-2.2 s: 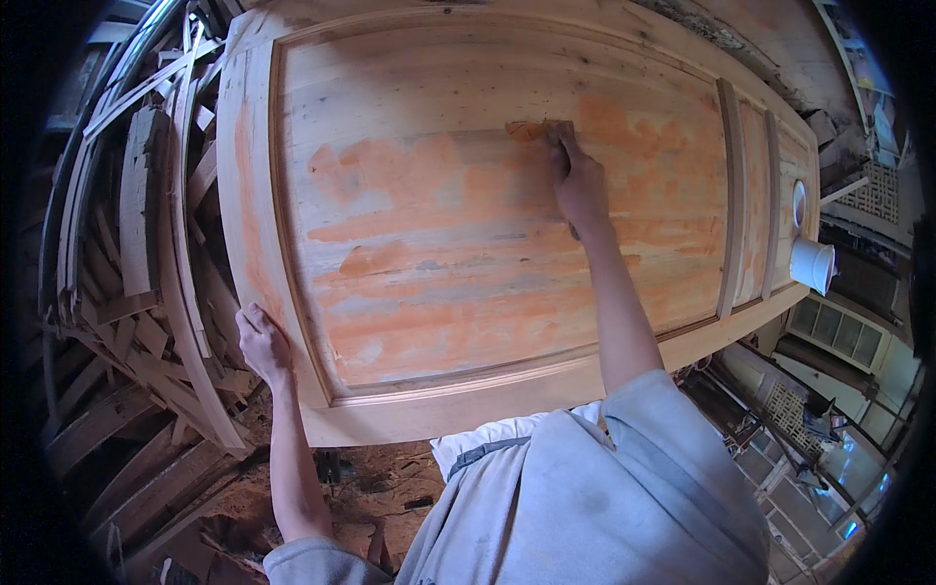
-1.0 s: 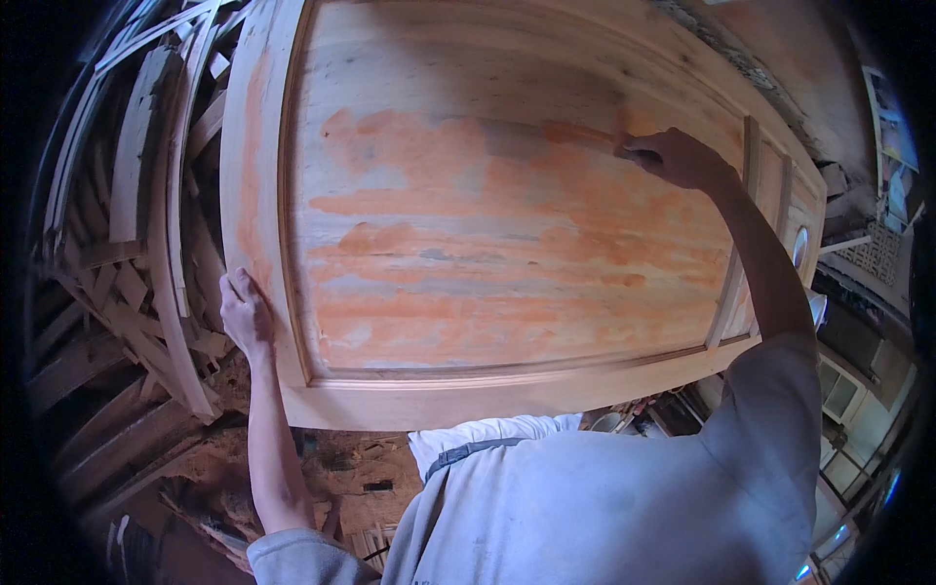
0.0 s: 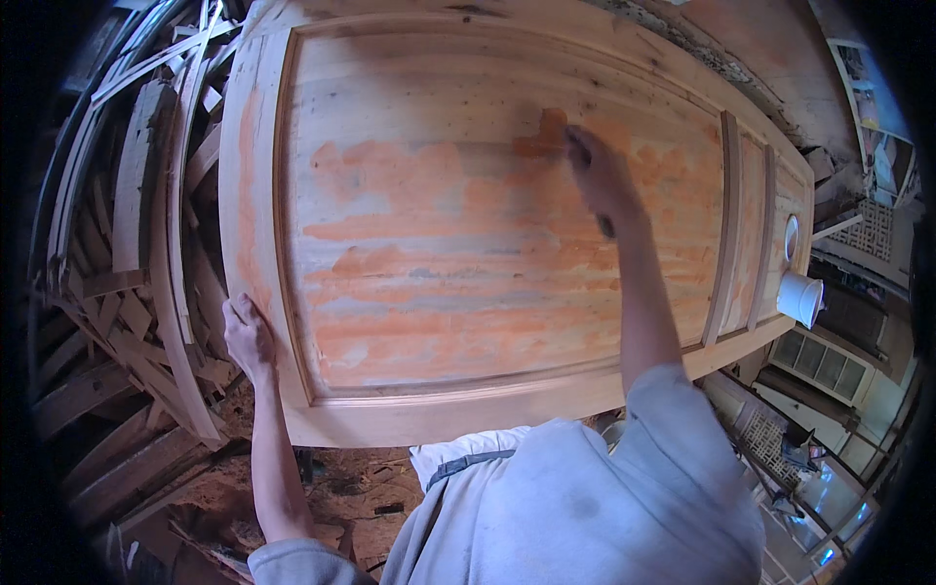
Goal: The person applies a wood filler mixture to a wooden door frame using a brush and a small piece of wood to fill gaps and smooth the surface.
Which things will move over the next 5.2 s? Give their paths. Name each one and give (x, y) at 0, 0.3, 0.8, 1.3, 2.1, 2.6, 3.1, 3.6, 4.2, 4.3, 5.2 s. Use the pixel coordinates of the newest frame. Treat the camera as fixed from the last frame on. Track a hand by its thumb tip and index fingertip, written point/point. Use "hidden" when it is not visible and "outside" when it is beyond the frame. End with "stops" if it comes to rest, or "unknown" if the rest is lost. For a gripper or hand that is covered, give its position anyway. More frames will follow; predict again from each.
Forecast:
dark-handled putty knife: (585, 170) (594, 154) (588, 128) (577, 183) (589, 145) (593, 186) (587, 144) (556, 162) (574, 138) (566, 142) (583, 171)
right hand: (567, 142)/(568, 129) (566, 125)/(569, 127) (558, 104)/(560, 103) (562, 159)/(559, 152) (565, 120)/(567, 114) (562, 158)/(563, 150) (550, 123)/(556, 119) (542, 140)/(545, 122) (545, 107)/(547, 102) (534, 114)/(538, 106) (548, 148)/(553, 140)

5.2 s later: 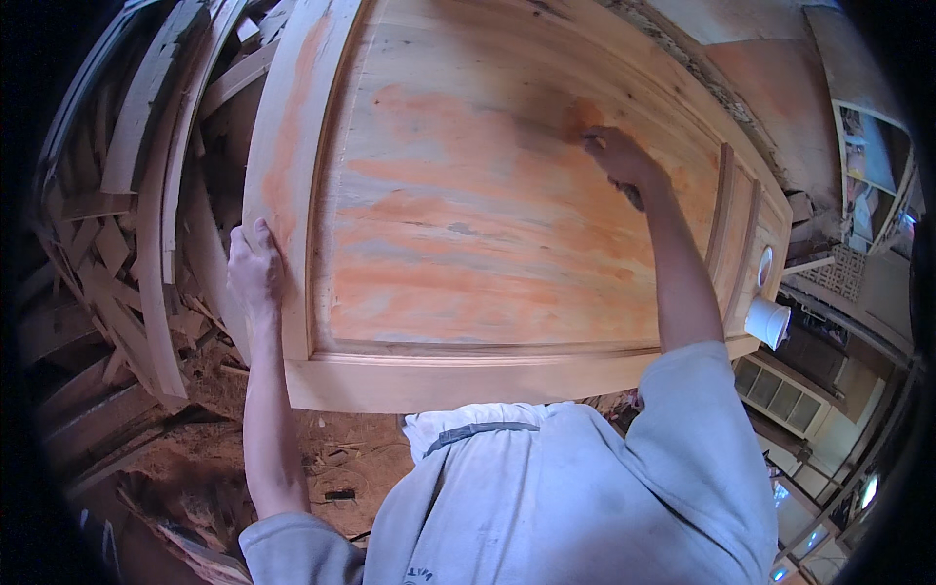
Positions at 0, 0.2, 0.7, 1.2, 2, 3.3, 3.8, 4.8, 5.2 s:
dark-handled putty knife: (611, 167) (610, 188) (578, 171) (615, 138) (607, 134) (575, 158) (547, 135) (583, 152) (586, 114)
right hand: (587, 140)/(588, 135) (588, 163)/(585, 154) (572, 145)/(576, 130) (595, 107)/(592, 107) (577, 110)/(579, 108) (566, 138)/(573, 115) (543, 123)/(551, 108) (554, 123)/(556, 125) (557, 85)/(559, 85)

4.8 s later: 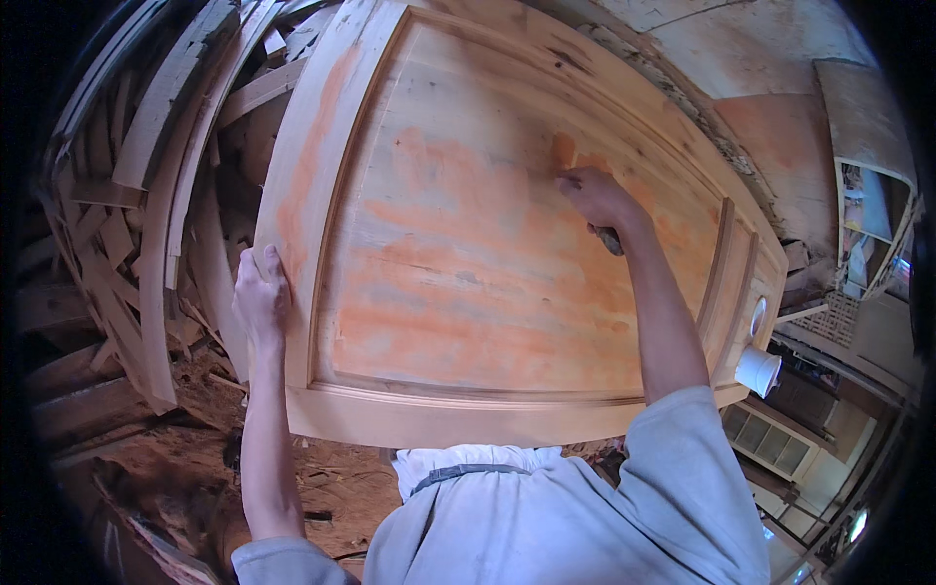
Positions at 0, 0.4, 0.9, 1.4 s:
dark-handled putty knife: (588, 211) (594, 172) (596, 191) (555, 212)
right hand: (563, 181)/(564, 182) (569, 143)/(570, 141) (572, 169)/(576, 155) (551, 187)/(558, 172)

